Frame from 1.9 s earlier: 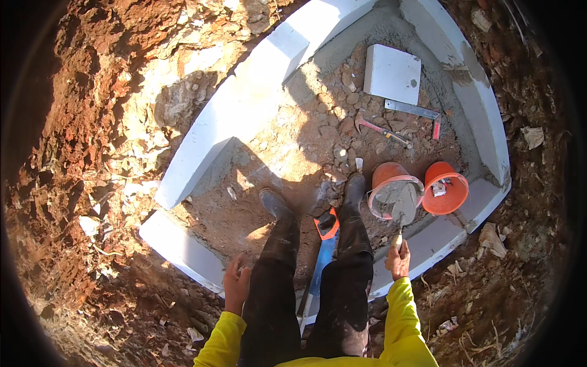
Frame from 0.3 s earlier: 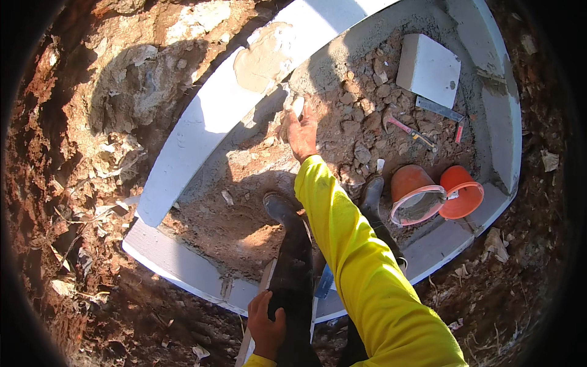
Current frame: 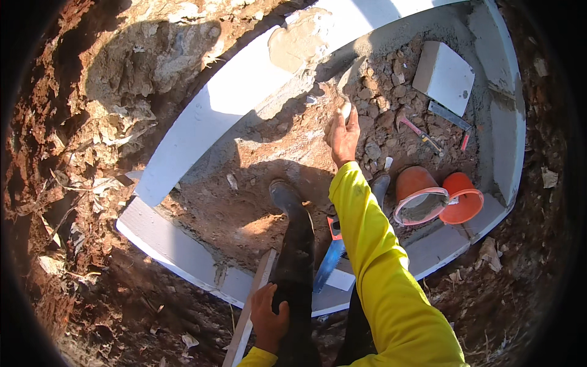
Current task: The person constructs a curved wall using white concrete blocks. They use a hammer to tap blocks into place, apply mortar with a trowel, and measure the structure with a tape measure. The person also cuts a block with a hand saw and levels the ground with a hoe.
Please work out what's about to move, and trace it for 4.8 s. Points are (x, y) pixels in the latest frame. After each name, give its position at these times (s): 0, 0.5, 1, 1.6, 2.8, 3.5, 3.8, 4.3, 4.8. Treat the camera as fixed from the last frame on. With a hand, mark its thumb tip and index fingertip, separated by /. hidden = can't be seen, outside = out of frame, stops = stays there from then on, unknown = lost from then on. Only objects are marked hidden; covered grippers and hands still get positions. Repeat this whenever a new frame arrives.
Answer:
wooden-handled trowel: (347, 92) (304, 121) (308, 109) (233, 159) (255, 135) (288, 108) (343, 70) (327, 92) (388, 129)
left hand: (282, 303)/(274, 287) (285, 309)/(275, 294) (291, 313)/(282, 299) (300, 314)/(290, 302) (297, 313)/(285, 301) (302, 312)/(290, 300) unknown
right hand: (325, 114)/(330, 107) (290, 141)/(292, 135) (290, 128)/(294, 126) (235, 171)/(237, 170) (261, 144)/(254, 130) (292, 118)/(291, 105) (366, 100)/(368, 82) (355, 115)/(348, 98) (432, 187)/(436, 166)

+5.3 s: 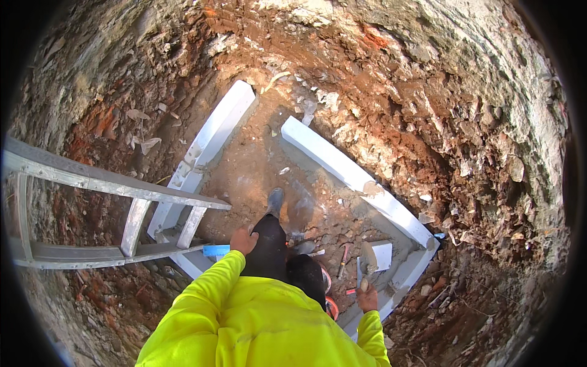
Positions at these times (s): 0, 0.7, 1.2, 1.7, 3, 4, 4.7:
wooden-handled trowel: (368, 264) (335, 252) (274, 141) (289, 124) (271, 163) (278, 185) (278, 185)
left hand: (257, 234)/(252, 227) (248, 212)/(245, 205) (245, 194)/(244, 192) (250, 187)/(252, 187) (251, 192)/(252, 192) (256, 218)/(256, 218) (252, 227)/(251, 225)
right hand: (358, 289)/(363, 287) (326, 276)/(334, 271) (264, 155)/(272, 154) (275, 139)/(283, 135) (270, 173)/(274, 166) (300, 281)/(302, 284) (272, 307)/(272, 309)

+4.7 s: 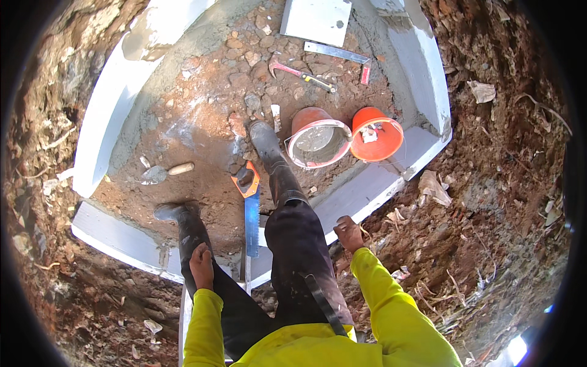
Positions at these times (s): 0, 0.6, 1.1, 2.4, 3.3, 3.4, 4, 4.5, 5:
tape measure: (370, 134) (370, 134) (370, 134) (369, 142) (209, 259) (194, 260) (150, 249) (102, 201) (105, 180)
left hand: (206, 252)/(205, 245) (194, 251)/(191, 246) (195, 245)/(193, 237) (179, 261)/(174, 255) (214, 232)/(218, 216) (201, 237)/(205, 220) (155, 239)/(160, 237) (110, 231)/(113, 228) (106, 219)/(108, 215)
right hand: (335, 225)/(339, 223) (353, 184)/(353, 183) (330, 237)/(333, 230) (367, 137)/(361, 145) (219, 265)/(211, 236) (200, 267)/(193, 241) (156, 249)/(145, 240) (126, 164)/(120, 160) (156, 116)/(147, 104)

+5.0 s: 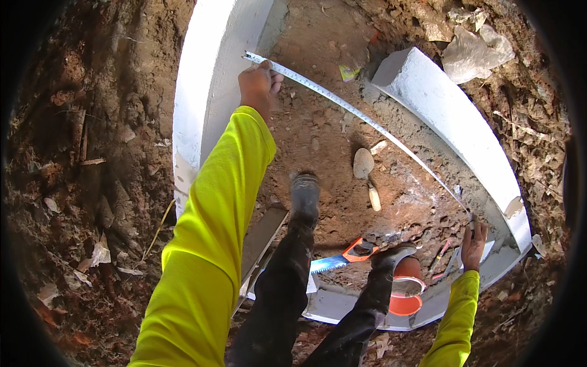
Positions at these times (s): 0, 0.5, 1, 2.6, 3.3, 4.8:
tape measure: (473, 223) (457, 199) (438, 214) (428, 219) (429, 319) hidden
left hand: (268, 61)/(274, 64) (267, 44)/(272, 47) (267, 43)/(272, 44) (268, 40)/(271, 43) (262, 153)/(268, 156) unknown
right hand: (469, 226)/(476, 213) (458, 203)/(463, 197) (446, 215)/(448, 208) (437, 217)/(437, 212) (426, 303)/(434, 291) unknown

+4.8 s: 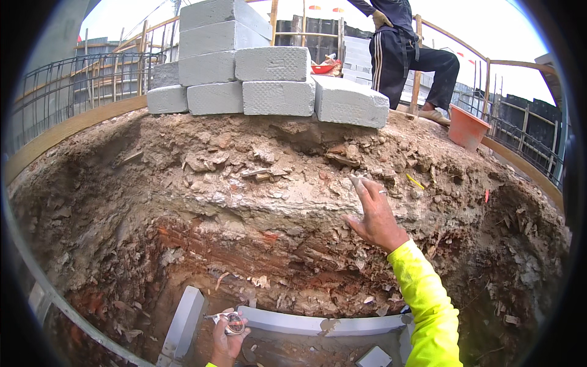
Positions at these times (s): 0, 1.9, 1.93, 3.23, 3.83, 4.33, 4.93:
tape measure: (233, 323) (133, 216) (131, 216) hidden hidden (283, 320) (290, 363)
long white concrete block: (273, 65) (273, 65) (273, 65) (288, 160) (252, 259) (336, 338) outside
left hand: (220, 317)/(229, 310) (131, 210)/(130, 202) (129, 210)/(128, 202) (212, 121)/(229, 114) (203, 244)/(214, 232) (287, 327)/(293, 319) (293, 365)/(289, 363)
right hand: (345, 218)/(354, 177) (282, 82)/(249, 48) (281, 84)/(249, 49) (317, 130)/(313, 124) (312, 295)/(309, 270) outside/(342, 363) outside

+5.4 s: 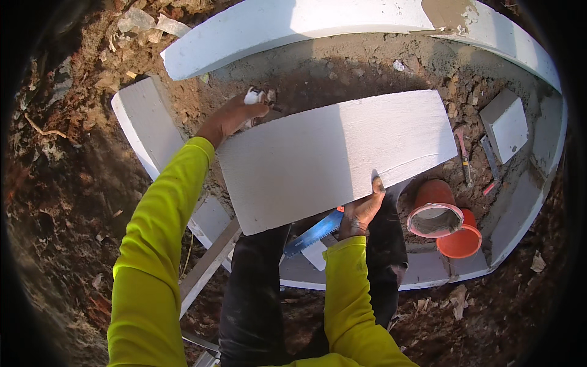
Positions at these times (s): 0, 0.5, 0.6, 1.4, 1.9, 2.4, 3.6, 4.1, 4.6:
wooden-handled trowel: hidden hidden hidden hidden (370, 191) (472, 168) (465, 163) stops
tape measure: (256, 97) (262, 89) (255, 86) (217, 125) (214, 134) (233, 159) (251, 156) (284, 189) (229, 148)
long white concrete block: (335, 158) (339, 133) (339, 125) (327, 117) (346, 120) (339, 127) stops
left hand: (274, 106)/(271, 103) (269, 97)/(261, 92) (265, 94)/(259, 88) (213, 115)/(215, 116) (213, 123)/(217, 125) (238, 153)/(237, 153) (255, 150)/(256, 150) (289, 196)/(279, 182) (232, 147)/(234, 141)
right hand: (375, 181)/(379, 168) (341, 156)/(365, 154) (334, 147)/(362, 149) (306, 157)/(309, 146) (389, 231)/(393, 214) (471, 197)/(477, 190) (427, 154)/(439, 149) (285, 188)/(285, 180) (327, 131)/(328, 138)

